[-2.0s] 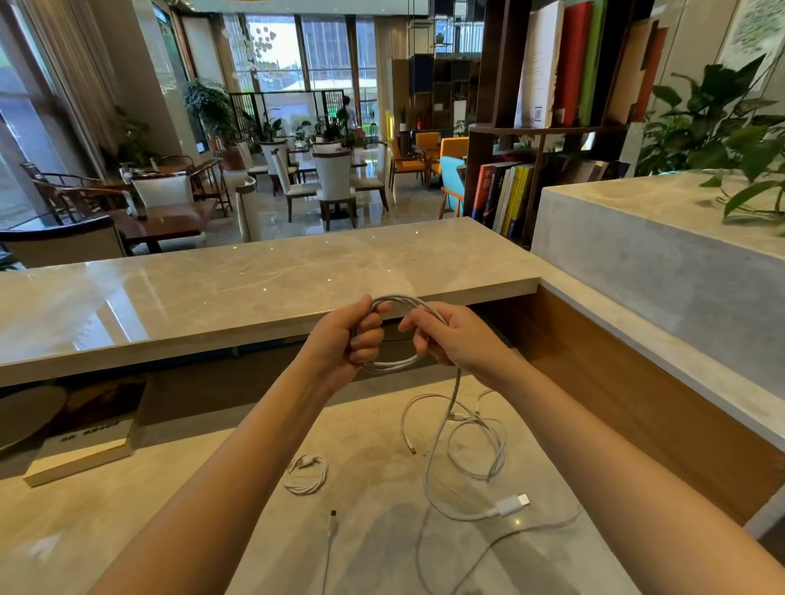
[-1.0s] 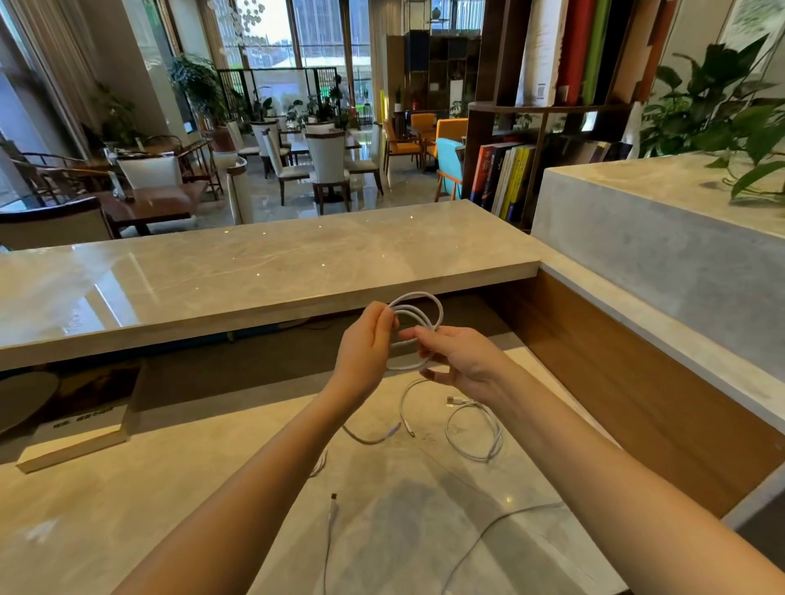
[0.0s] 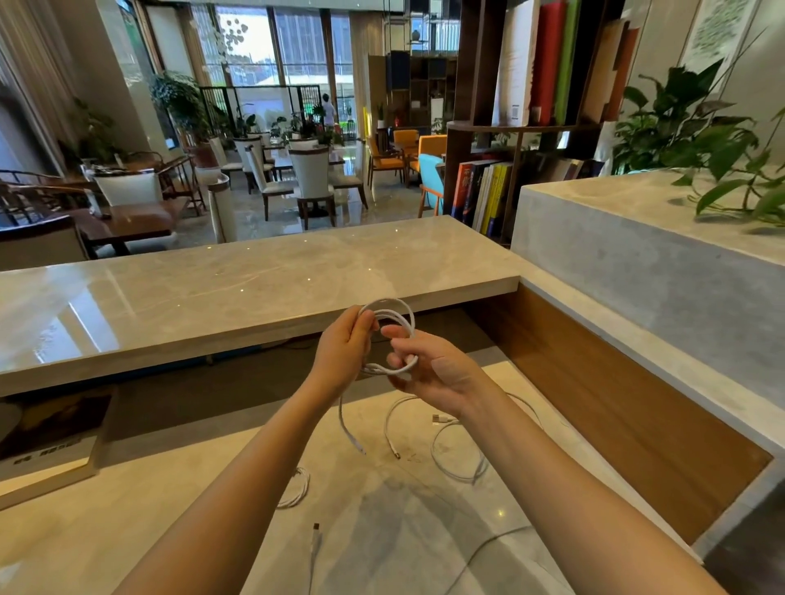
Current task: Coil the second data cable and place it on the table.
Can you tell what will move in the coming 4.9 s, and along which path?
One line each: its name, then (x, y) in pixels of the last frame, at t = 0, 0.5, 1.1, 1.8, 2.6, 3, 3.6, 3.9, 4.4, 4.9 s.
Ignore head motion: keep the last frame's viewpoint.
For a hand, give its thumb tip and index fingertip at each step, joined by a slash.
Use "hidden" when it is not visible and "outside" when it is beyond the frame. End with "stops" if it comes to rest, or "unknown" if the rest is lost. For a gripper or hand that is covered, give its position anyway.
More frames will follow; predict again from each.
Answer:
white USB data cable: (386, 339) (386, 331) (392, 338) (389, 343) (401, 337) (397, 354) (391, 370) (393, 378) (396, 380) (394, 387)
left hand: (369, 311)/(379, 327) (368, 304)/(376, 319) (356, 311)/(369, 302) (359, 322)/(372, 323) (377, 320)/(387, 327) (373, 337)/(382, 334) (370, 356)/(377, 358) (374, 372)/(383, 369) (388, 395)/(375, 363) (376, 388)/(388, 374)
right hand: (388, 343)/(383, 333) (405, 340)/(408, 338) (440, 314)/(422, 331) (406, 369)/(399, 363) (416, 339)/(408, 334) (415, 353)/(406, 351) (406, 363)/(393, 359) (409, 373)/(390, 367) (408, 351)/(399, 362) (408, 351)/(403, 369)

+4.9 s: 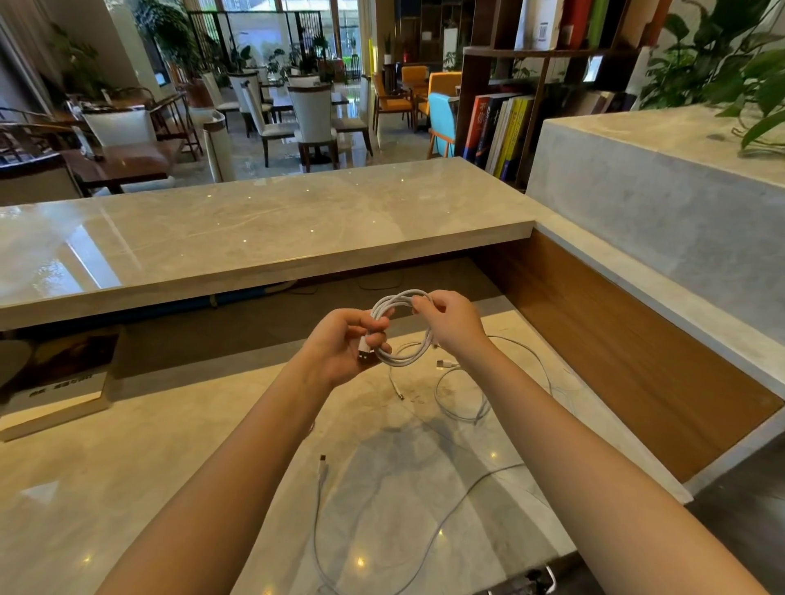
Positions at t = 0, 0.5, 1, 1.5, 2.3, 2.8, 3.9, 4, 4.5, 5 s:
white USB data cable: (400, 329) (398, 341) (396, 353) (402, 356) (382, 349) (334, 396) (295, 419) (294, 421) (303, 422) (293, 403)
left hand: (382, 329)/(394, 315) (378, 310)/(398, 321) (392, 319)/(399, 340) (389, 323)/(405, 330) (360, 312)/(374, 321) (323, 370)/(334, 373) (277, 414)/(278, 397) (274, 413)/(277, 398) (271, 420)/(270, 398) (253, 401)/(236, 379)
right hand: (415, 293)/(410, 311) (411, 306)/(410, 299) (394, 290)/(392, 293) (397, 325)/(401, 340) (397, 338)/(399, 347) (345, 358)/(335, 374) (307, 384)/(309, 405) (307, 387)/(312, 406) (336, 406)/(329, 399) (321, 390)/(310, 386)

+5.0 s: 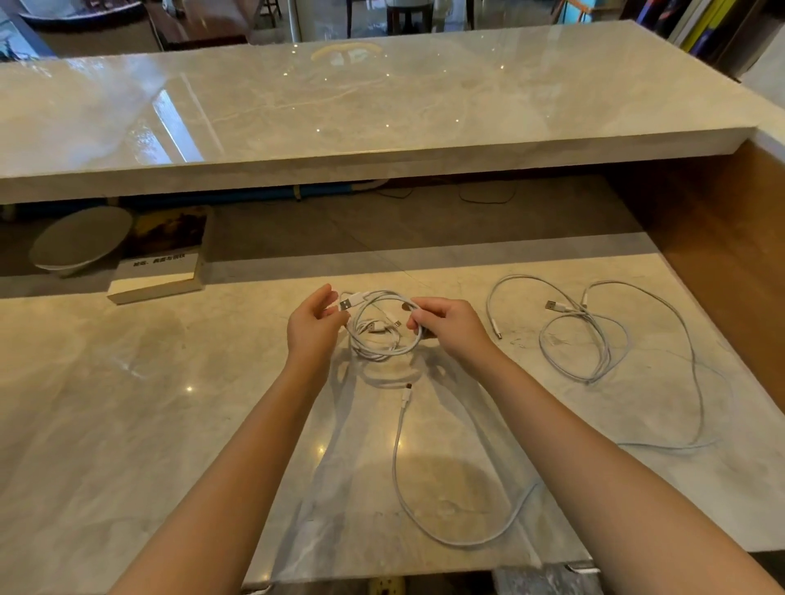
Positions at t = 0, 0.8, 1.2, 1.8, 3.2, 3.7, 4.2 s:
white USB data cable: (384, 323) (423, 311) (425, 311) (422, 322) (428, 320) (454, 315) (450, 310)
left hand: (343, 314)/(325, 285) (396, 301)/(413, 300) (409, 300)/(421, 299) (404, 292)/(420, 298) (405, 284)/(420, 292) (415, 266)/(439, 289) (412, 262)/(435, 293)
right hand: (416, 314)/(403, 306) (436, 267)/(423, 274) (436, 267)/(420, 273) (434, 288)/(421, 293) (450, 288)/(446, 297) (472, 267)/(448, 290) (477, 270)/(463, 297)

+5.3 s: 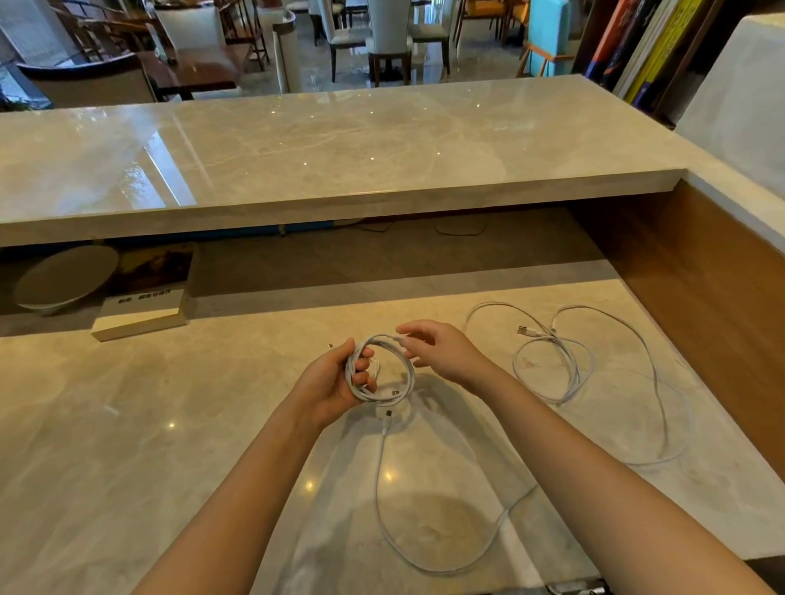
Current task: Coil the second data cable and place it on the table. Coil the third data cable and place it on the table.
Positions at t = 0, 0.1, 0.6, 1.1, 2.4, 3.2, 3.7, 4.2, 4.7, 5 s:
white USB data cable: (380, 369) (375, 369) (356, 360) (372, 376) stops
white USB data cable: (545, 357) (545, 357) (545, 357) (545, 357) (561, 370) (565, 329) (567, 297) (534, 307) (621, 364) (552, 346)
left hand: (354, 341)/(373, 354) (352, 339)/(370, 353) (332, 342)/(340, 332) (386, 393)/(388, 374) (559, 428)/(552, 428) (551, 288)/(583, 297) (547, 229)/(520, 203) (659, 211)/(680, 261) (550, 195)/(595, 207) (571, 154)/(603, 117)
right hand: (403, 339)/(396, 328) (396, 353)/(390, 341) (384, 348)/(382, 363) (445, 380)/(446, 388) (617, 338)/(596, 333) (644, 317)/(650, 284) (661, 235)/(647, 212) (629, 251)/(620, 196) (672, 206)/(643, 229) (536, 290)/(528, 329)

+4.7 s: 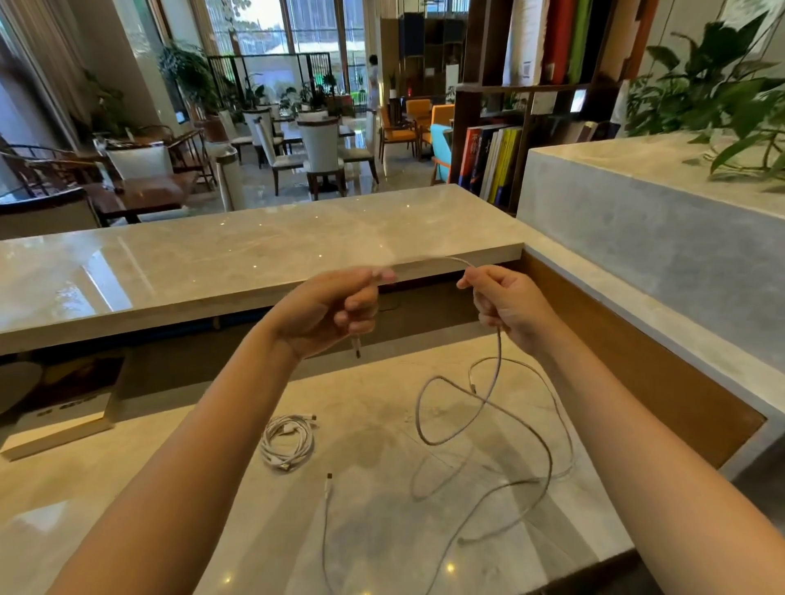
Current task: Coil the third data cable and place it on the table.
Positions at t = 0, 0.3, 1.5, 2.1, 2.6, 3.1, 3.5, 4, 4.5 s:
white USB data cable: (476, 386) (430, 383) (414, 328) (407, 318) (380, 311) (398, 342) (396, 322) (384, 312) (374, 321)
left hand: (373, 270)/(401, 274) (389, 244)/(407, 221) (374, 284)/(389, 283) (365, 277)/(374, 288) (368, 242)/(397, 242) (391, 309)/(398, 343) (373, 293)/(388, 307) (345, 277)/(371, 270) (378, 302)/(388, 298)
right hand: (469, 269)/(457, 286) (401, 338)/(404, 370) (418, 378)/(426, 402) (427, 343)/(424, 327) (387, 342)/(383, 348) (416, 301)/(408, 312) (407, 295)/(416, 329) (427, 343)/(418, 363) (394, 339)/(393, 334)

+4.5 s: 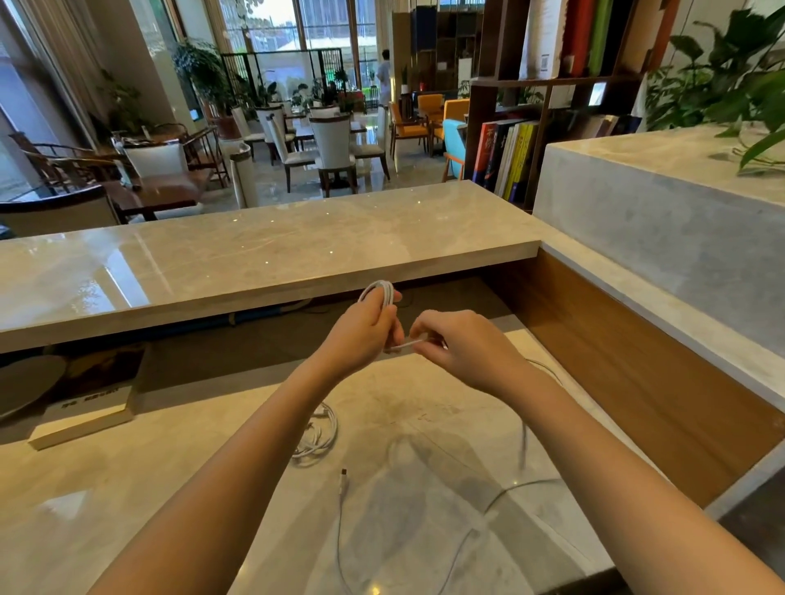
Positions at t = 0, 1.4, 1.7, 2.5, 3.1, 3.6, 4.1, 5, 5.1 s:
white USB data cable: (390, 319) (400, 352) (401, 350) (374, 323) (407, 336) (415, 328) (421, 347) (380, 382) (369, 390)
left hand: (394, 300)/(404, 296) (385, 326)/(394, 348) (392, 325)/(401, 335) (378, 305)/(377, 271) (384, 304)/(403, 297) (394, 313)/(408, 303) (405, 339)/(418, 339) (364, 368)/(364, 357) (345, 384)/(343, 374)
right hand: (410, 338)/(409, 333) (400, 363)/(398, 356) (402, 354)/(394, 353) (430, 332)/(421, 353) (408, 363)/(403, 359) (427, 323)/(423, 317) (438, 339)/(430, 348) (398, 365)/(387, 372) (387, 377)/(376, 384)

